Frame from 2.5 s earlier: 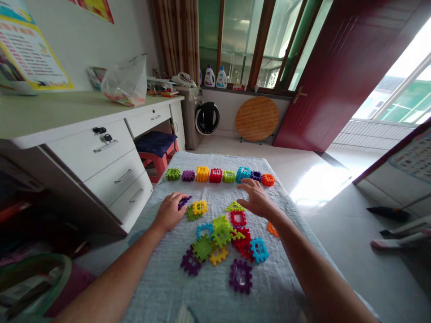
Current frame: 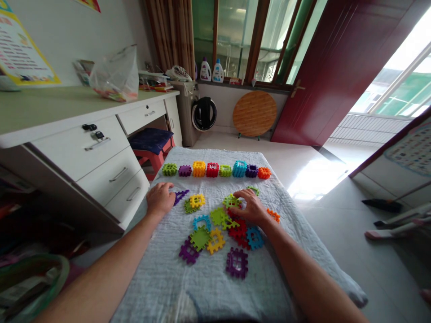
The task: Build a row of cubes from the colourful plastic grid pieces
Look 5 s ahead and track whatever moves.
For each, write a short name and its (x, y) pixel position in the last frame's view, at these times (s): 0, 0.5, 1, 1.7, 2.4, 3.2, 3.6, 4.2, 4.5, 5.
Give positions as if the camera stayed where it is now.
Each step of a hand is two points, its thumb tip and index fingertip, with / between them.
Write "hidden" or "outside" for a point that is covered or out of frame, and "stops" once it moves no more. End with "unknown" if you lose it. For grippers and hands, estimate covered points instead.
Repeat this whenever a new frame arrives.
green square frame piece: (253, 190) (253, 190) (253, 190) (253, 190) hidden hidden hidden (167, 168) (170, 167) (172, 167)
green square grid piece: (232, 202) (233, 200) (235, 198) (232, 202) (233, 197) (234, 201) (234, 200) (165, 166) (170, 164) (172, 165)
left hand: (170, 192)/(173, 186) (170, 192)/(173, 186) (171, 192)/(173, 186) (174, 188)/(176, 181) (225, 202)/(230, 191) (237, 212)/(230, 200) (236, 208)/(231, 196) (165, 171)/(167, 162) (167, 169)/(174, 162) (167, 173)/(175, 164)
right hand: (231, 209)/(233, 198) (238, 203)/(238, 195) (240, 206)/(238, 192) (272, 179)/(271, 176) (240, 204)/(238, 187) (253, 191)/(251, 182) (252, 192)/(251, 183) (251, 194)/(248, 185) stops

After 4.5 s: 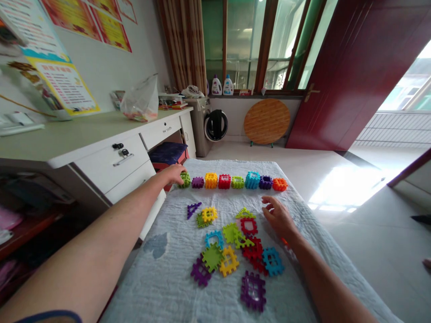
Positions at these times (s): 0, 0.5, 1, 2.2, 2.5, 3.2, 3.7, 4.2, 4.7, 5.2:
lime green square piece: (232, 232) (232, 232) (232, 232) (232, 232) (234, 232) (252, 218) (252, 213) (257, 209) (260, 210) (239, 179)
lime green triangle piece: (244, 241) (244, 241) (244, 241) (252, 214) stops
left hand: (181, 182)/(187, 174) (181, 185)/(189, 176) (202, 196)/(207, 177) (191, 214)/(197, 207) (190, 214)/(196, 207) (207, 224)/(206, 208) (209, 225)/(207, 211) (210, 224)/(208, 207) (205, 224)/(206, 206) (206, 227)/(205, 206)
right hand: (265, 209)/(261, 200) (265, 210)/(262, 201) (263, 211)/(259, 202) (252, 221)/(247, 210) (234, 240)/(232, 231) (253, 217)/(253, 204) (253, 220)/(252, 206) (257, 214)/(257, 205) (260, 214)/(255, 200) (243, 184)/(238, 173)

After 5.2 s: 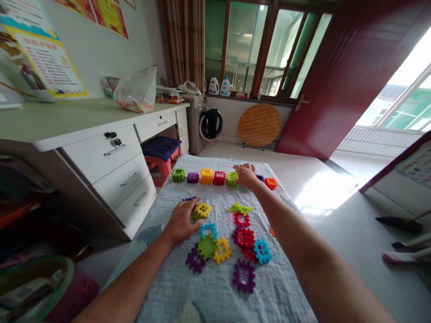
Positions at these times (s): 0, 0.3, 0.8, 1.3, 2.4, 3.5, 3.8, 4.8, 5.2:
lime green triangle piece: (236, 208) (236, 208) (236, 208) (236, 208) (236, 208) (233, 210) (237, 205) (245, 199) (246, 203)
right hand: (237, 180)/(233, 170) (235, 179)/(231, 170) (238, 185)/(234, 178) (249, 212)/(243, 207) (247, 208)/(241, 198) (232, 213)/(229, 206) (234, 207)/(232, 205) (242, 198)/(244, 193) (252, 202)/(244, 198)

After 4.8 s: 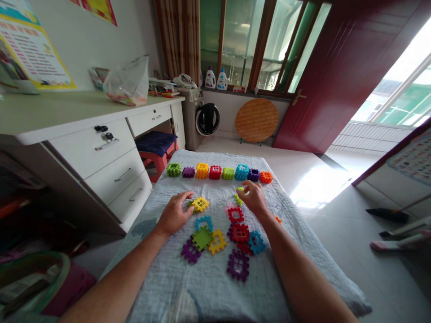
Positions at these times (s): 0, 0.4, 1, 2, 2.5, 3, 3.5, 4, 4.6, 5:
lime green triangle piece: (240, 192) (241, 196) (241, 195) (240, 198) (241, 197) (241, 199) (234, 181) (228, 168) stops
lime green triangle piece: (239, 199) (239, 199) (239, 199) (239, 200) (239, 200) (239, 201) (232, 183) (227, 171) hidden hidden
right hand: (237, 191)/(240, 187) (247, 195)/(239, 192) (248, 201)/(238, 192) (247, 198)/(239, 193) (247, 203)/(240, 191) (244, 203)/(237, 194) (236, 187)/(234, 179) (232, 172)/(225, 166) (241, 168)/(234, 159) (247, 201)/(241, 191)

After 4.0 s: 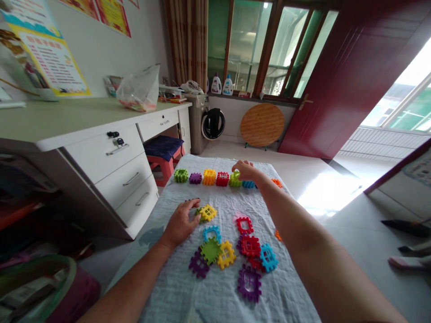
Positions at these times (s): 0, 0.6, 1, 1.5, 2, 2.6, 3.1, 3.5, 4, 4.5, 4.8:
yellow square grid piece: (208, 213) (208, 213) (208, 213) (208, 213) (209, 214) (203, 208) (185, 201) (182, 201) (184, 205) (182, 203) (204, 210)
yellow square frame piece: (226, 255) (226, 255) (226, 255) (226, 255) (226, 255) (226, 255) (226, 255) (226, 255) (226, 255) (230, 218) (226, 220)
left hand: (198, 214)/(200, 201) (198, 214)/(200, 201) (198, 218)/(202, 204) (196, 215)/(203, 204) (210, 222)/(207, 205) (202, 208)/(203, 206) (180, 197)/(184, 194) (183, 206)/(185, 194) (187, 212)/(186, 197) (183, 210)/(187, 193) (208, 218)/(210, 198)
right hand: (241, 179)/(233, 173) (250, 176)/(243, 166) (257, 211)/(250, 200) (258, 212)/(253, 206) (254, 213)/(250, 208) (254, 214)/(250, 209) (254, 215)/(250, 210) (254, 215)/(250, 211) (228, 277)/(217, 245) (232, 227)/(228, 212) (239, 217)/(235, 208)

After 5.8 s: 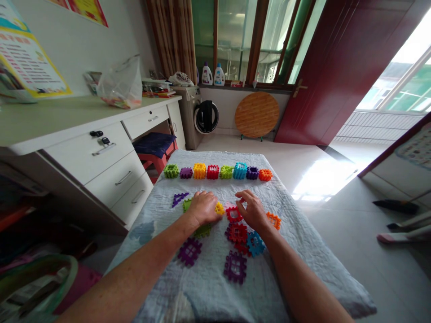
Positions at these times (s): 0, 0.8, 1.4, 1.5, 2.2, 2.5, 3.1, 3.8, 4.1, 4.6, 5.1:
yellow square grid piece: (218, 208) (199, 164) stops
yellow square frame piece: (220, 211) (200, 167) (201, 169) (201, 170) hidden hidden hidden hidden hidden hidden hidden
green solid square piece: (188, 205) (188, 205) (188, 205) (188, 205) (188, 205) (188, 205) (188, 205) (189, 205) (193, 204) (177, 207) (179, 209)
green solid square piece: (203, 231) (203, 231) (203, 231) (203, 231) (203, 231) (203, 231) (199, 217) (184, 222) (180, 224) stops
left hand: (222, 215)/(216, 208) (199, 170)/(200, 163) (196, 174)/(201, 168) (196, 173)/(202, 168) (196, 172)/(199, 158) (193, 208)/(198, 198) (203, 223)/(203, 210) (191, 209)/(189, 199) (193, 207)/(195, 201) (179, 208)/(185, 198) (179, 214)/(181, 202)

